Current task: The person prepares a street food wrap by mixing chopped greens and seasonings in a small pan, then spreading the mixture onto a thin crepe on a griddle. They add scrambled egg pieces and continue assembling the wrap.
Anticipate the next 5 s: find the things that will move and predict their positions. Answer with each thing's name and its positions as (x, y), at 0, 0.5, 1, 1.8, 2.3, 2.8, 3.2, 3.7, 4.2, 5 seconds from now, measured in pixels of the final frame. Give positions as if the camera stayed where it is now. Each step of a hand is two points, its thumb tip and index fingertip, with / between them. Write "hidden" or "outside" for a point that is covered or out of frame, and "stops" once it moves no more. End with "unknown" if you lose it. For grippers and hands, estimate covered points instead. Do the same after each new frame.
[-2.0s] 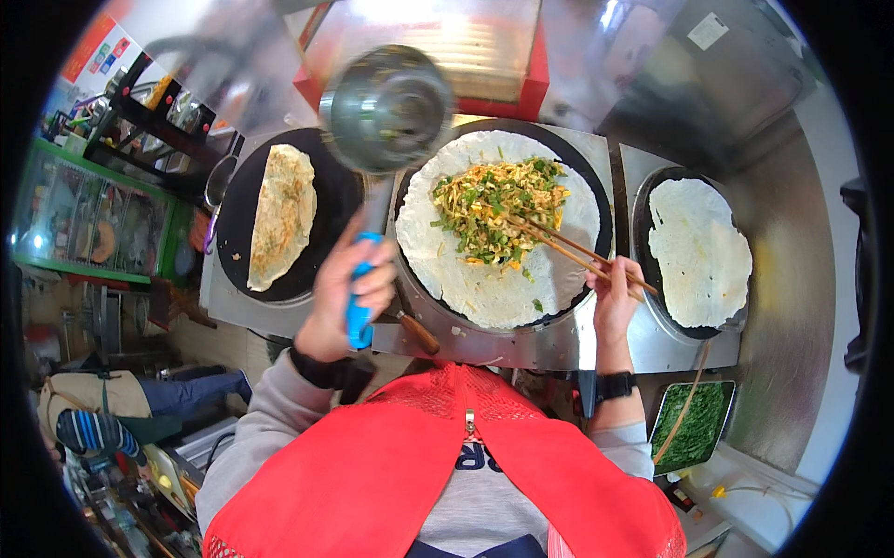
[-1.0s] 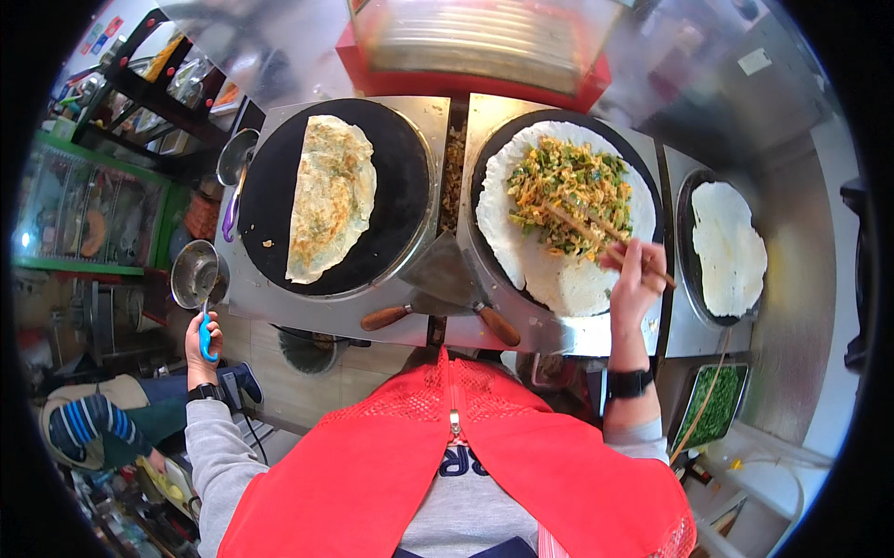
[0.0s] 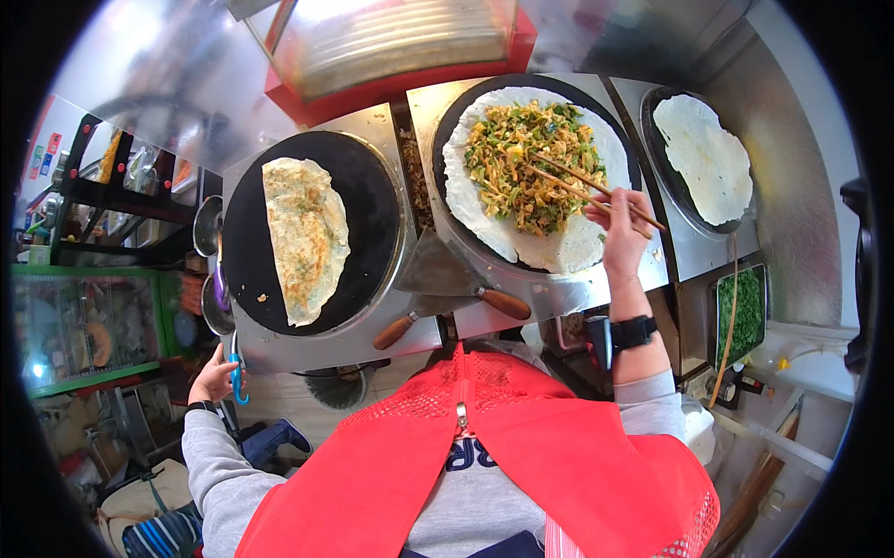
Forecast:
pair of wooden chopsticks: (598, 194) (570, 186) (629, 224) (624, 154) (652, 208) (600, 186) (577, 192) (587, 199) (618, 135) (640, 165)
left hand: (236, 365)/(221, 344) (243, 388)/(223, 367) (246, 317)/(208, 297) (466, 240)/(442, 187) (453, 218)/(433, 160) (420, 291)/(375, 252) (407, 303)/(363, 269) (431, 286)/(392, 247) unknown
right hand: (626, 200)/(621, 204) (599, 184)/(593, 188) (655, 218)/(651, 223) (655, 153)/(650, 156) (678, 210)/(672, 214) (629, 181)/(624, 185) (612, 185)/(607, 189) (626, 189)/(621, 193) (651, 135)/(647, 138) (666, 167)/(661, 168)

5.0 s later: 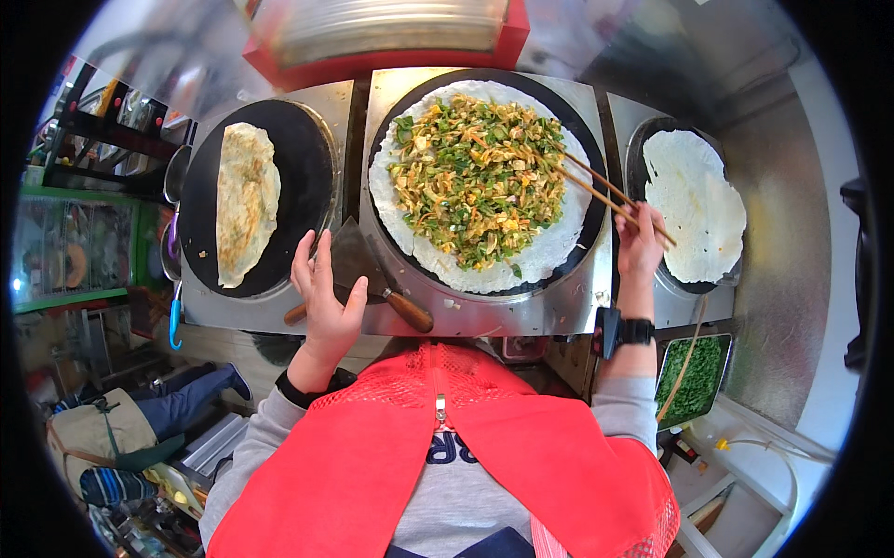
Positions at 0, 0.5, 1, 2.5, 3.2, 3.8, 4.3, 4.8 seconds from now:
pair of wooden chopsticks: (613, 195) (606, 217) (604, 266) (482, 144) (595, 240) (605, 220) (525, 176) (166, 277)
left hand: (357, 282)/(326, 234) (356, 285)/(325, 235) (349, 286)/(317, 236) (325, 292)/(286, 252) (340, 288)/(305, 242) (354, 295)/(320, 251) (296, 309)/(261, 273) (199, 367)/(178, 353)
right hand: (642, 204)/(637, 204) (641, 236)/(635, 236) (641, 284)/(635, 282) (515, 132)/(506, 136) (629, 239)/(621, 236) (651, 232)/(641, 228) (586, 190)/(573, 187) (163, 271)/(173, 270)

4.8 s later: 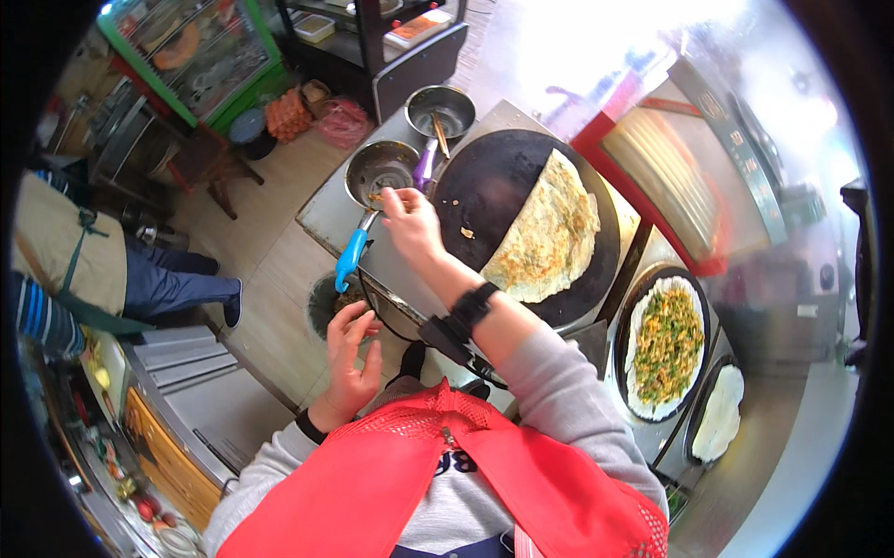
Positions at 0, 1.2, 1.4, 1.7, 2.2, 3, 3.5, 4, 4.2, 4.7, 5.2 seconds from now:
thin round crepe sheet: hidden outside outside outside outside outside outside outside outside (657, 543) (664, 361)
left hand: (377, 342)/(372, 312) (568, 511)/(589, 517) (561, 526)/(578, 532) (536, 555)/outside outside (659, 346)/(685, 336) outside outside outside (706, 516)/(700, 516) (686, 301)/(681, 285)
right hand: (386, 192)/(387, 199) outside outside outside outside outside outside outside outside outside (693, 419)/(692, 421)

